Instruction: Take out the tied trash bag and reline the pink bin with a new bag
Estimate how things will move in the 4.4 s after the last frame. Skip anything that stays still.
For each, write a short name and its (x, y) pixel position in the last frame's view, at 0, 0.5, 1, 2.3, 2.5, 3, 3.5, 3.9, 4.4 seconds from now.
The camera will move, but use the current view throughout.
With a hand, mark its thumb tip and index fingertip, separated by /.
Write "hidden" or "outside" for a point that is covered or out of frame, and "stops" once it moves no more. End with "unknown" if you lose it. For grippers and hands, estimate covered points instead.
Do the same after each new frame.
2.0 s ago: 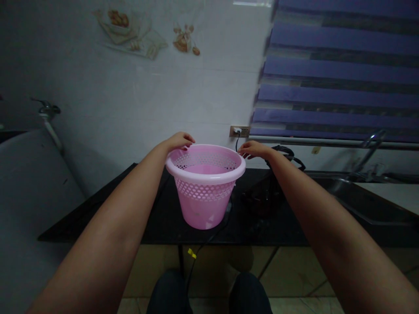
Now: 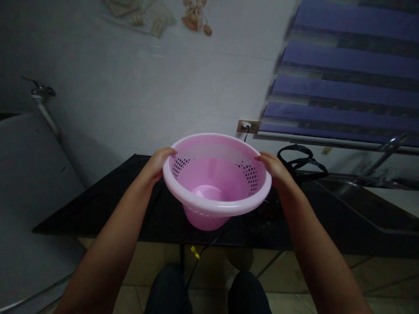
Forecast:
pink plastic bin: (215, 180) (218, 197) (225, 205) (227, 214) (231, 218) (238, 224) (251, 233) (246, 226) (237, 214)
left hand: (176, 153)/(180, 153) (169, 167)/(172, 161) (174, 176)/(171, 176) (173, 190)/(169, 190) (179, 204)/(173, 197) (174, 249)/(178, 224) (181, 264)/(192, 242) (180, 253)/(187, 235) (178, 240)/(182, 231)
right hand: (254, 157)/(246, 156) (264, 167)/(253, 157) (275, 175)/(265, 161) (287, 185)/(276, 173) (292, 192)/(282, 179) (297, 199)/(288, 185) (307, 213)/(303, 202) (303, 214)/(297, 200) (289, 204)/(283, 191)

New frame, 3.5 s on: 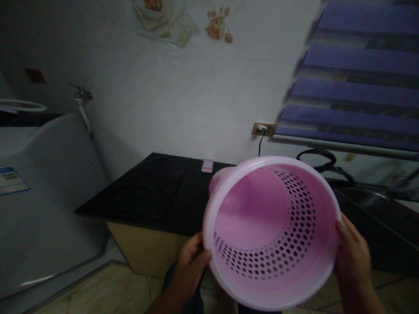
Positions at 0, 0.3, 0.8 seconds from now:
pink plastic bin: (271, 232) (266, 226) (256, 213)
left hand: (208, 250)/(214, 233) (207, 241)/(210, 226) (206, 228)/(206, 222)
right hand: (332, 216)/(326, 206) (327, 217)/(319, 204) (312, 206)/(305, 194)

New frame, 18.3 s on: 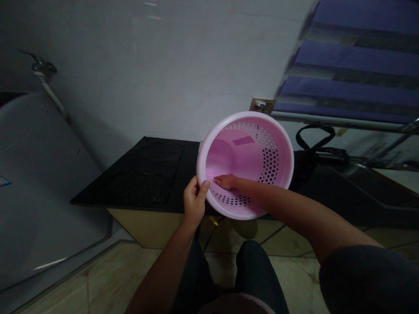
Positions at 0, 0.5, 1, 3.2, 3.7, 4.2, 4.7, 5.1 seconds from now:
left hand: (208, 179)/(210, 179) (207, 179)/(209, 179) (207, 180)/(209, 178) (209, 175)/(208, 175) (210, 174)/(208, 174) (208, 177)/(205, 176) (209, 182)/(204, 176) (211, 188)/(205, 176)

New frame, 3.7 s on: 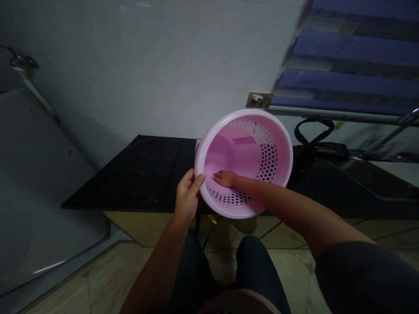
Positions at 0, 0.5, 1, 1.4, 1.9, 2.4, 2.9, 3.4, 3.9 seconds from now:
left hand: (206, 173)/(204, 174) (204, 177)/(201, 175) (205, 182)/(200, 175) (208, 188)/(201, 176) (208, 191)/(201, 175) (210, 194)/(201, 173) (211, 193)/(201, 173) (210, 191)/(200, 172) (208, 186)/(201, 177)

